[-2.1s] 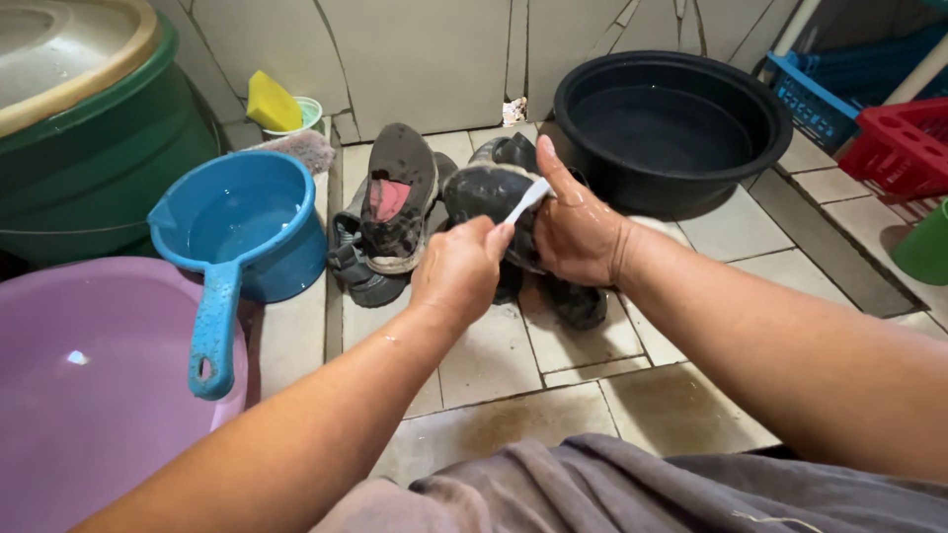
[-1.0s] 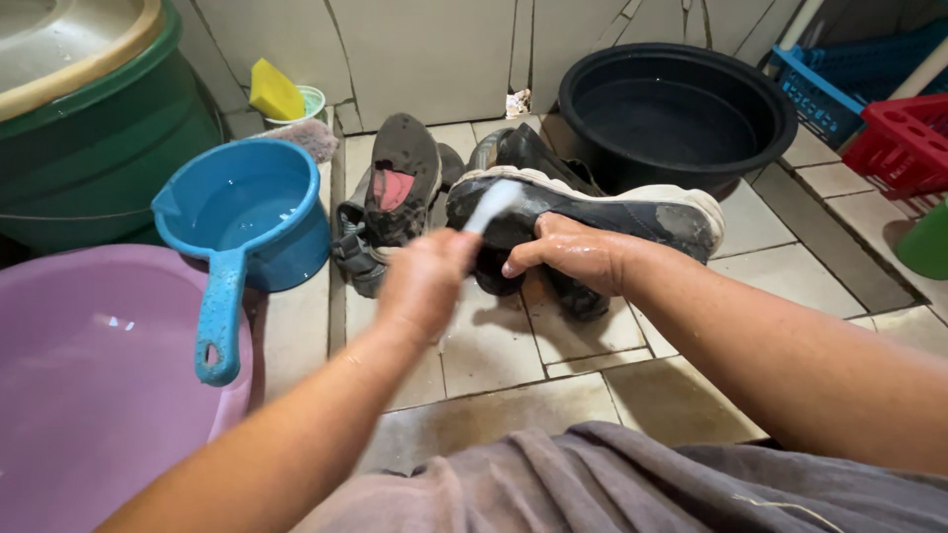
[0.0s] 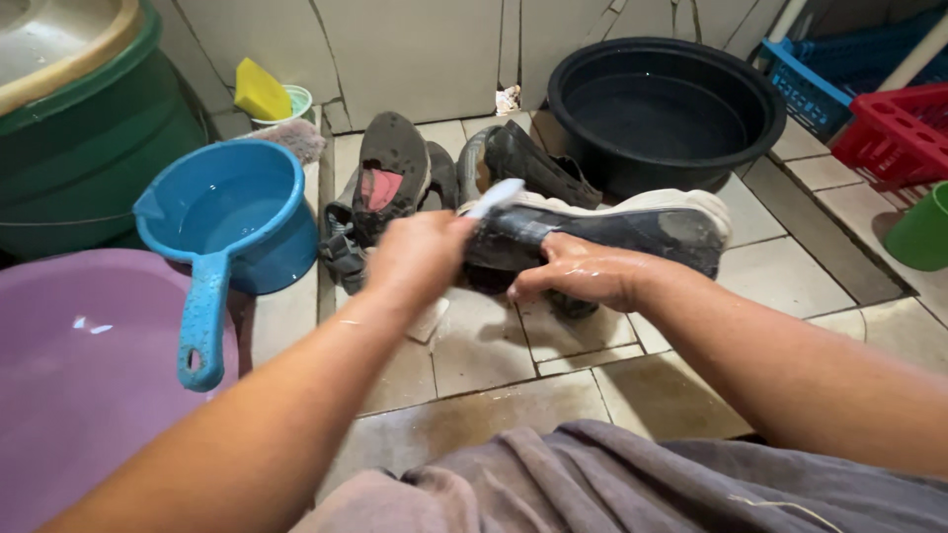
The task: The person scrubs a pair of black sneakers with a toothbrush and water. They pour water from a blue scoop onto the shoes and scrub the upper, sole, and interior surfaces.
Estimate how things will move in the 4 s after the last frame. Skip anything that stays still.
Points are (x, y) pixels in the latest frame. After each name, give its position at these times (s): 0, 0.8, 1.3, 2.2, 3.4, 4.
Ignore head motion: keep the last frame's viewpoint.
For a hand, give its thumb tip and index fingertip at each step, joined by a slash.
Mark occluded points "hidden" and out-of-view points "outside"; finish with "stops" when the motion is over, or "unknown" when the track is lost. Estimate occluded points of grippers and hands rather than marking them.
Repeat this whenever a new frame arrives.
white toothbrush: (481, 207) (472, 203) (457, 199) (540, 234) (495, 188) (511, 213)
black sneaker with white sole: (597, 230) (573, 250) (563, 250) (558, 251) (552, 246) (550, 245)
left hand: (469, 220)/(458, 235) (456, 219)/(447, 248) (440, 219)/(438, 251) (520, 243)/(506, 260) (490, 194)/(471, 213) (500, 222)/(486, 244)
right hand: (515, 296)/(506, 280) (548, 263)/(517, 257) (595, 208)/(540, 218) (627, 127)/(507, 182) (604, 143)/(491, 211) (630, 132)/(499, 194)

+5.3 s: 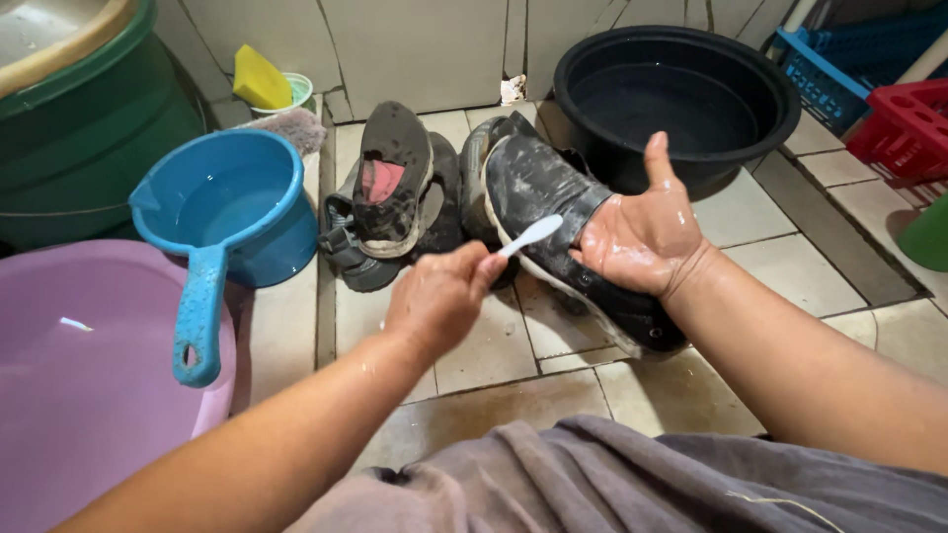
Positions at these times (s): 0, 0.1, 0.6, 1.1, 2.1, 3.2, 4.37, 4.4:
white toothbrush: (517, 244) (495, 213) (467, 118) (489, 167) (504, 174) (538, 178) (460, 172) (457, 164)
black sneaker with white sole: (572, 241) (565, 242) (542, 213) (572, 215) (584, 228) (583, 199) (516, 176) (519, 177)
left hand: (497, 254)/(478, 270) (482, 219)/(467, 237) (458, 133)/(459, 174) (470, 189)/(464, 208) (489, 196)/(483, 204) (520, 195)/(511, 208) (475, 156)/(509, 198) (468, 156)/(502, 204)
right hand: (665, 124)/(537, 175) (638, 131)/(524, 193) (543, 198)/(531, 193) (560, 184)/(544, 195) (570, 157)/(551, 169) (587, 132)/(570, 139) (531, 179)/(520, 161) (532, 176)/(521, 154)

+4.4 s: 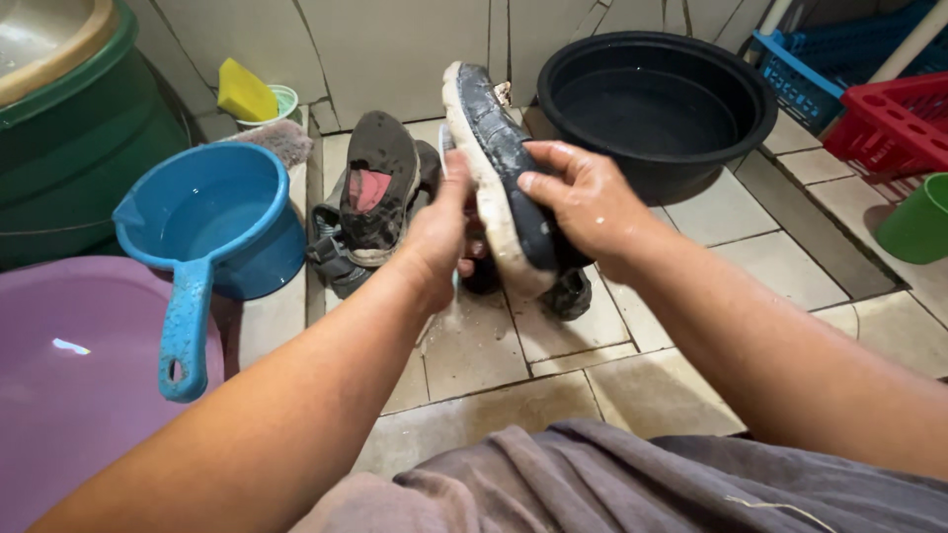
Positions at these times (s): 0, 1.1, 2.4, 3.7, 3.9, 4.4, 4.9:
white toothbrush: (446, 170) (447, 144) (499, 225) (487, 178) (416, 133) (422, 146) (426, 154)
black sneaker with white sole: (507, 181) (526, 179) (514, 180) (519, 184) (518, 191) (519, 199) (519, 202)
left hand: (456, 162)/(491, 209) (437, 156)/(431, 170) (480, 240)/(473, 240) (476, 197)/(462, 201) (412, 148)/(401, 158) (417, 160)/(408, 183) (423, 170)/(415, 194)
right hand: (519, 179)/(508, 158) (544, 164)/(538, 176) (529, 162)/(524, 177) (541, 167)/(532, 186) (535, 173)/(534, 194) stops

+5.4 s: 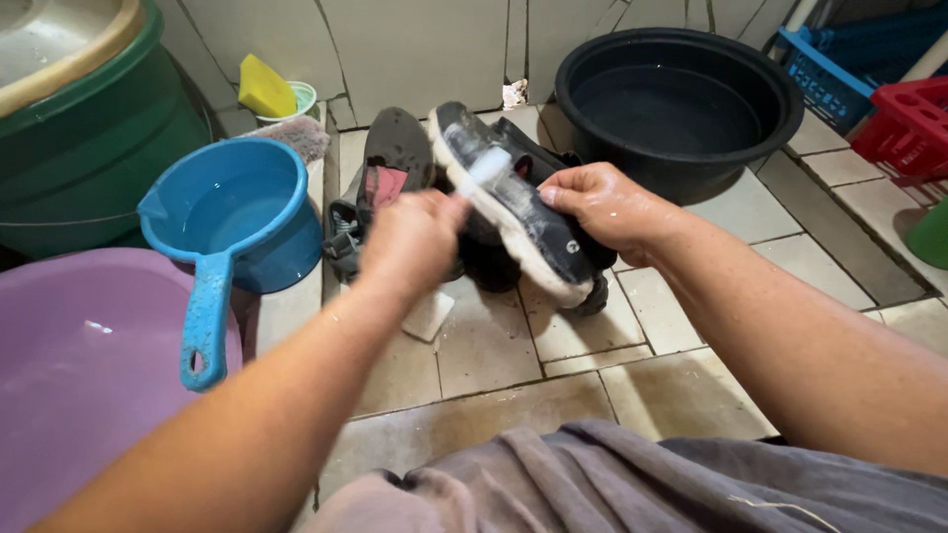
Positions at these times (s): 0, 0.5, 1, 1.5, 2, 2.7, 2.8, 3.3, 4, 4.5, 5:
white toothbrush: (471, 181) (517, 220) (532, 243) (499, 150) (546, 90) (524, 207) (528, 221) (498, 205) (529, 213) (499, 201) (471, 163)
black sneaker with white sole: (515, 204) (521, 198) (523, 191) (517, 190) (535, 199) (548, 219) (560, 217) (597, 226) (611, 235) (599, 229) (565, 228)
left hand: (464, 198)/(453, 216) (502, 240)/(488, 243) (519, 259)/(507, 269) (483, 171)/(478, 178) (532, 111)/(546, 148) (507, 227)/(501, 243) (507, 231)/(500, 243) (491, 217)/(480, 235) (511, 225)/(499, 234) (487, 215)/(479, 236) (475, 185)/(484, 214)
right hand: (541, 194)/(533, 212) (546, 192)/(534, 204) (555, 182)/(541, 188) (542, 182)/(523, 174) (567, 136)/(540, 152) (581, 183)/(562, 187) (577, 187)/(557, 189) (573, 211)/(544, 210) (566, 218)/(539, 217) (570, 212)/(543, 213) (576, 173)/(559, 184)

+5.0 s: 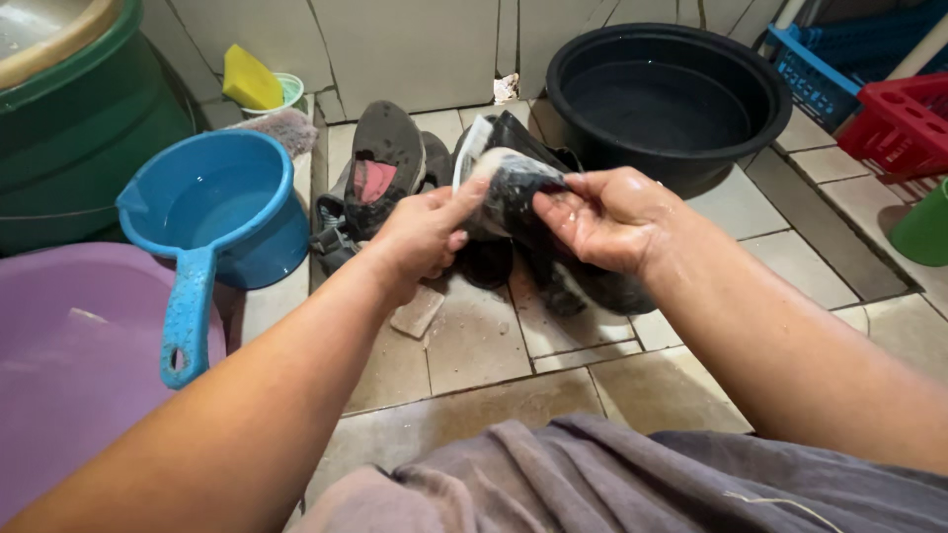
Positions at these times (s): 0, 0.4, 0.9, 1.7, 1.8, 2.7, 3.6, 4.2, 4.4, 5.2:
white toothbrush: (467, 158) (498, 136) (486, 146) (488, 148) (507, 157) (494, 152) (532, 191) (508, 153) (534, 198) (554, 253)
black sneaker with white sole: (560, 225) (562, 214) (552, 247) (549, 248) (552, 249) (554, 249) (570, 243) (585, 235) (585, 242) (574, 238)
left hand: (470, 181)/(479, 211) (490, 152)/(485, 190) (481, 163)/(475, 178) (484, 162)/(477, 188) (499, 172)/(492, 189) (484, 166)/(478, 175) (522, 201)/(513, 207) (494, 169)/(488, 178) (520, 209)/(512, 214) (542, 260)/(530, 265)
right hand: (572, 170)/(554, 181) (557, 146)/(538, 154) (559, 148)/(541, 154) (559, 156)/(546, 157) (558, 155)/(546, 155) (574, 151)/(555, 152) (586, 148)/(568, 154) (612, 140)/(586, 147) (608, 145)/(581, 152) (595, 179)/(575, 210)

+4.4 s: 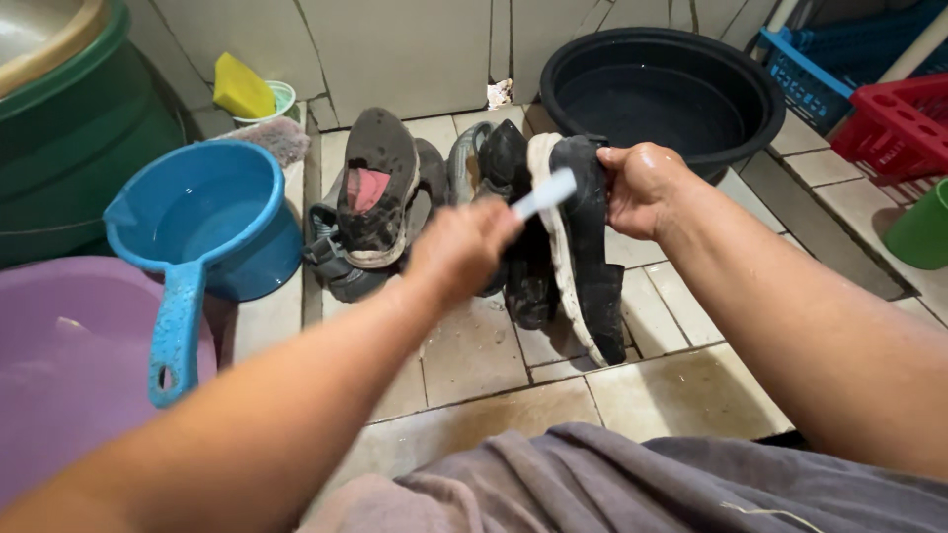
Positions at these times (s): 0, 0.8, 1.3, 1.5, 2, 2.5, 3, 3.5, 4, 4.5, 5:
white toothbrush: (529, 204) (550, 259) (540, 240) (526, 185) (504, 169) (490, 156) (486, 175) (487, 172) (472, 184) (475, 230) (409, 333)
black sneaker with white sole: (581, 247) (570, 243) (564, 249) (572, 245) (586, 245) (571, 213) (551, 234) (548, 229) (548, 227) (551, 231) (559, 217)
left hand: (514, 216)/(507, 221) (538, 266)/(526, 272) (531, 246)/(522, 258) (514, 198)/(505, 211) (494, 179)/(481, 190) (485, 174)/(476, 188) (475, 187)/(467, 198) (477, 188)/(470, 201) (461, 200)/(457, 215) (468, 249)/(467, 267) (411, 342)/(396, 347)
right hand: (603, 149)/(575, 157) (590, 184)/(571, 215) (560, 258)/(547, 222) (556, 236)/(543, 201) (562, 171)/(547, 175) (563, 130)/(542, 150) (546, 142)/(517, 171) (546, 141)/(519, 168) (545, 139)/(515, 164) (546, 150)/(515, 173) (571, 136)/(536, 157)

